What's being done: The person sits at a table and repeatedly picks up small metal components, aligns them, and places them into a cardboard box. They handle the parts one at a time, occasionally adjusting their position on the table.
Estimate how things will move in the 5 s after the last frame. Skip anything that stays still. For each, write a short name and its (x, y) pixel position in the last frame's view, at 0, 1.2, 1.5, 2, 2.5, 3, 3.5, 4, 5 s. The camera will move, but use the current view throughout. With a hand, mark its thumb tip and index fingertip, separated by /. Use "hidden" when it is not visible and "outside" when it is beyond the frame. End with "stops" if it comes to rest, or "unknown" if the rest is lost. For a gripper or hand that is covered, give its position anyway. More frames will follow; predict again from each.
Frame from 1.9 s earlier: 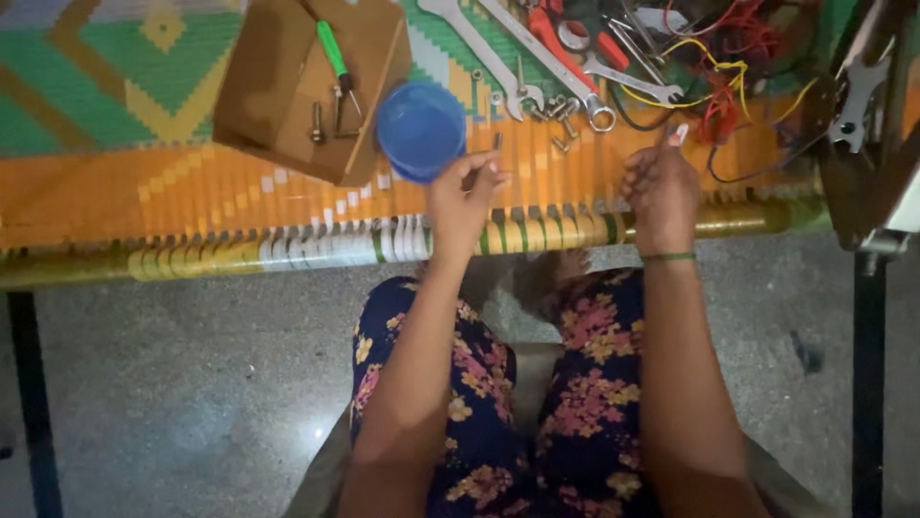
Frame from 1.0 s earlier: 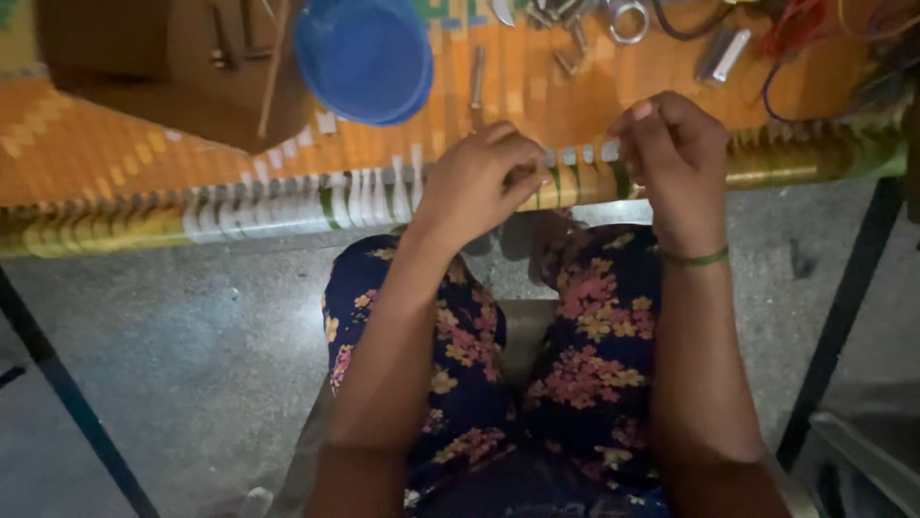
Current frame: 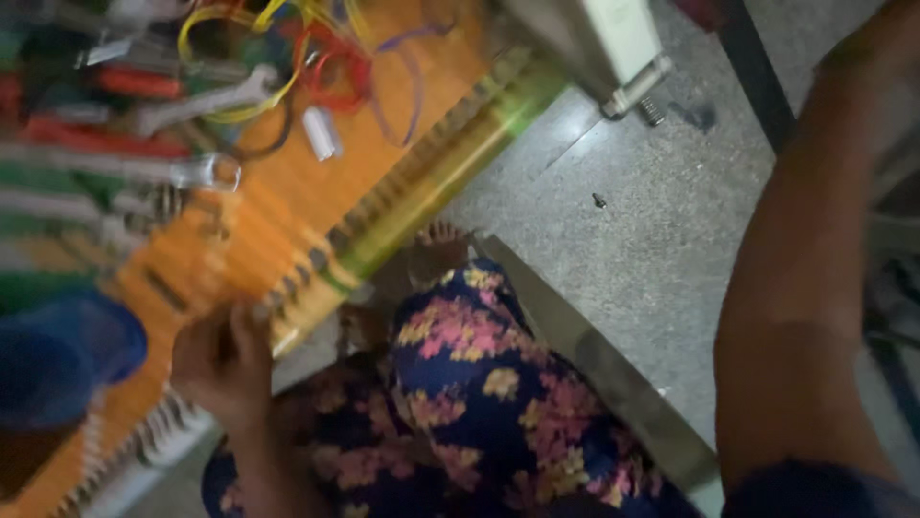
short steel bolt with nut fitted: (598, 201) (612, 212) (574, 228) (469, 270) (203, 377) (90, 406) outside stops
left hand: (236, 301)/(236, 307) (179, 271)/(167, 276) (180, 276)/(165, 279) (252, 257)/(229, 246) (240, 278)/(212, 257) (206, 286)/(185, 272) (182, 278)/(148, 259) (179, 254)/(136, 221) (143, 249)/(129, 231)

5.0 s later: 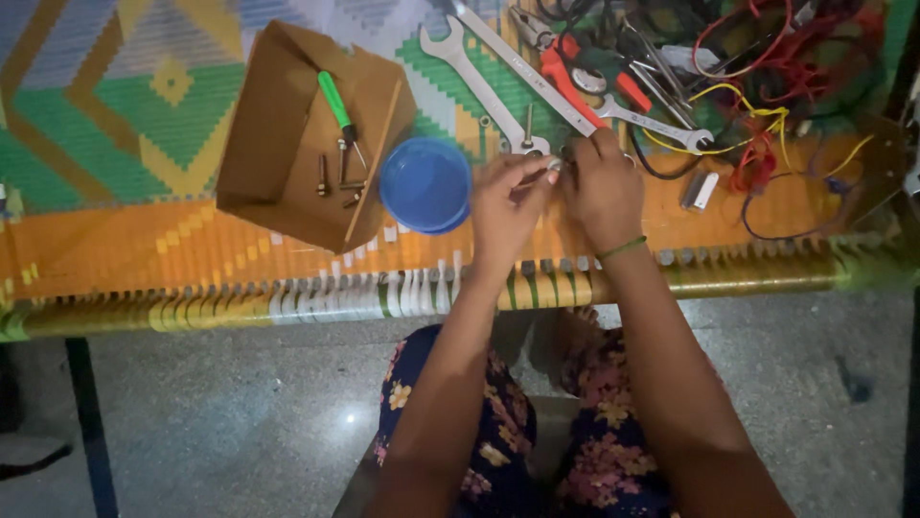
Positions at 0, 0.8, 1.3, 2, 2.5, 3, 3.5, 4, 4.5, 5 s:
small steel hex nut: hidden (573, 152) (561, 164) (567, 169) stops
right hand: (561, 167)/(571, 151) (575, 161)/(580, 142) (566, 174)/(565, 154) (571, 162)/(583, 170) (572, 167)/(576, 166) (583, 155)/(585, 170) (579, 175)/(580, 168) (586, 182)/(584, 168) (583, 164)/(585, 189) (578, 179)/(586, 162)

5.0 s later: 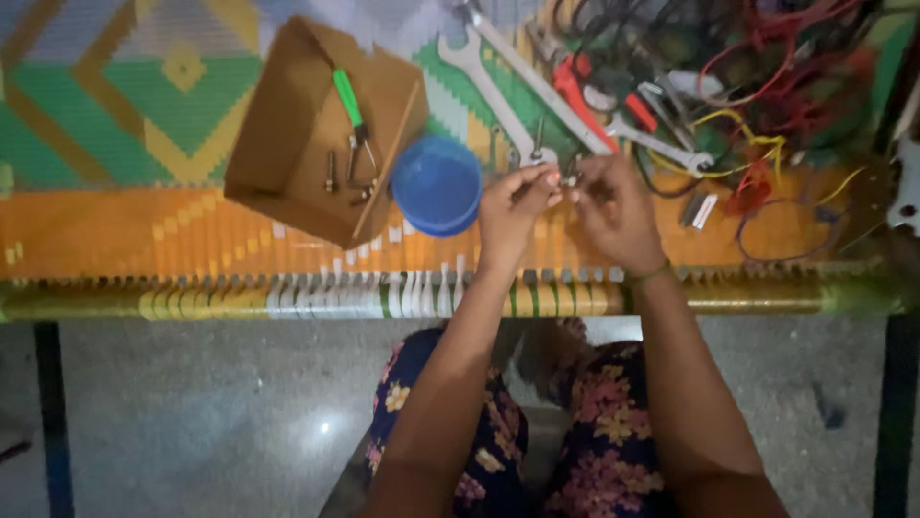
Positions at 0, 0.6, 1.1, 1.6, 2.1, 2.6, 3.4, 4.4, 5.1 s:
short steel bolt: (563, 181) (567, 194) (567, 225) (561, 210) (552, 210) (561, 212) (559, 210) (559, 208) (566, 211)
small steel hex nut: (572, 181) (575, 196) (575, 225) (568, 213) (559, 213) (566, 219) (564, 214) stops
left hand: (549, 176)/(553, 166) (560, 208)/(565, 200) (558, 250)/(564, 242) (552, 216)/(556, 211) (545, 208)/(549, 204) (552, 214)/(556, 210) stops
right hand: (580, 190)/(587, 175) (598, 199)/(596, 198) (583, 269)/(587, 256) (580, 222)/(580, 226) (569, 230)/(575, 217) (563, 236)/(573, 223) (582, 225)/(584, 220) (577, 224)/(581, 218) (564, 231)/(573, 218)

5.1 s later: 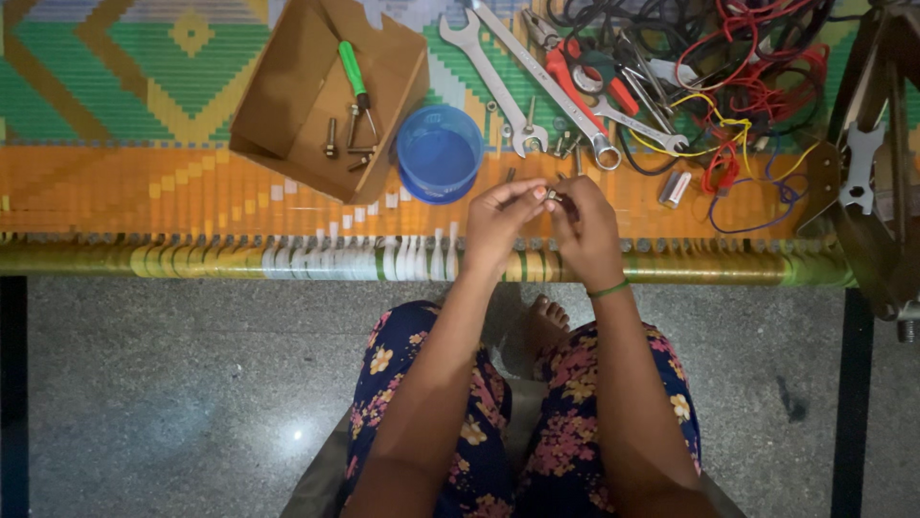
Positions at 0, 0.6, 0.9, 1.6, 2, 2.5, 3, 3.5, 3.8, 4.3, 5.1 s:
short steel bolt: (551, 194) (343, 133) hidden hidden hidden hidden hidden (359, 154) stops
small steel hex nut: (552, 194) (340, 135) hidden hidden hidden hidden hidden (357, 159) stops
steel hex bolt: hidden hidden hidden hidden hidden (568, 132) (532, 203) (555, 202) (563, 208) (551, 208) (521, 186)
long silver ring spanner: (536, 75) (536, 75) (536, 75) (536, 75) (536, 75) (536, 75) (536, 75) (527, 59) (533, 56) (528, 53) (537, 59)
left hand: (538, 192)/(543, 181) (339, 149)/(328, 136) (335, 154)/(330, 147) (578, 167)/(580, 151) (580, 147)/(589, 136) (571, 153)/(570, 126) (523, 193)/(534, 187) (544, 193)/(554, 191) (552, 199)/(563, 201) (547, 196)/(553, 199) (507, 177)/(515, 178)
right hand: (548, 202)/(556, 191) (577, 186)/(577, 176) (567, 189)/(570, 183) (639, 166)/(625, 173) (641, 168)/(629, 170) (633, 164)/(624, 167) (581, 180)/(585, 157) (566, 155)/(571, 129) (576, 147)/(571, 114) (572, 139)/(571, 129) (538, 185)/(536, 176)

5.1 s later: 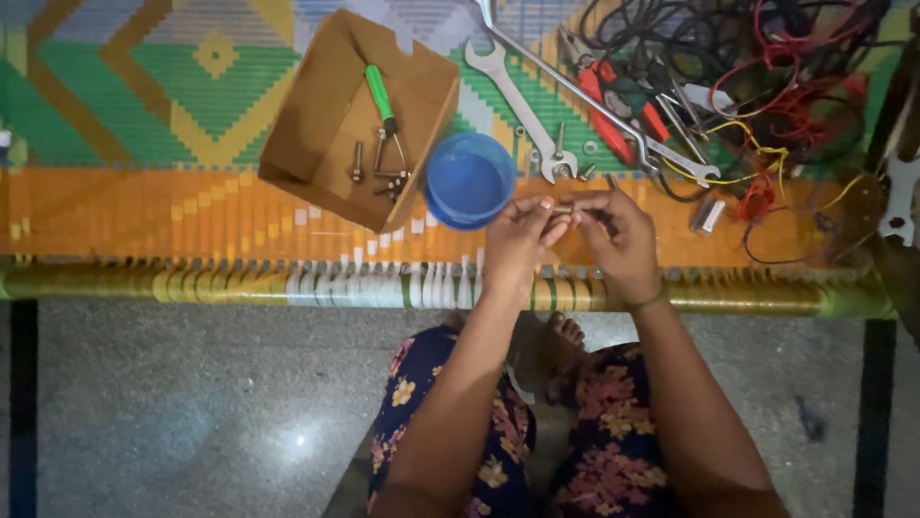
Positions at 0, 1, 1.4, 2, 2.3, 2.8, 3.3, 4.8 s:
steel hex bolt: (559, 210) (565, 217) (579, 282) (580, 284) (579, 268) stops
silver hex nut: (574, 210) (577, 232) (595, 295) (592, 287) (591, 271) (594, 270) (594, 264) (588, 269)
left hand: (545, 201)/(552, 202) (551, 213)/(553, 213) (566, 273)/(564, 271) (570, 279)/(563, 275) (570, 265)/(561, 263) (564, 260)/(558, 257) (569, 265)/(565, 261) (567, 262)/(565, 262)
right hand: (580, 211)/(579, 202) (580, 236)/(580, 227) (601, 294)/(597, 281) (598, 284)/(596, 281) (598, 265)/(605, 277) (603, 268)/(593, 262) (608, 260)/(600, 272) (602, 271)/(605, 264)

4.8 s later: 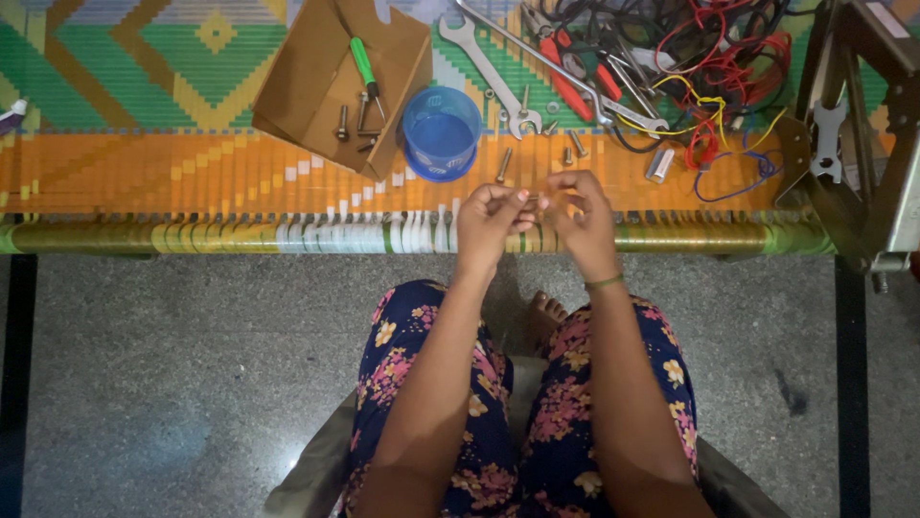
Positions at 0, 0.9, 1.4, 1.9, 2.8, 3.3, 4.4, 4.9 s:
right hand: (553, 202)/(556, 197) (552, 195)/(548, 206) (549, 202)/(549, 202) (556, 194)/(548, 204) (545, 204)/(546, 194) (551, 204)/(553, 195) (620, 176)/(568, 215) (624, 174)/(576, 216)

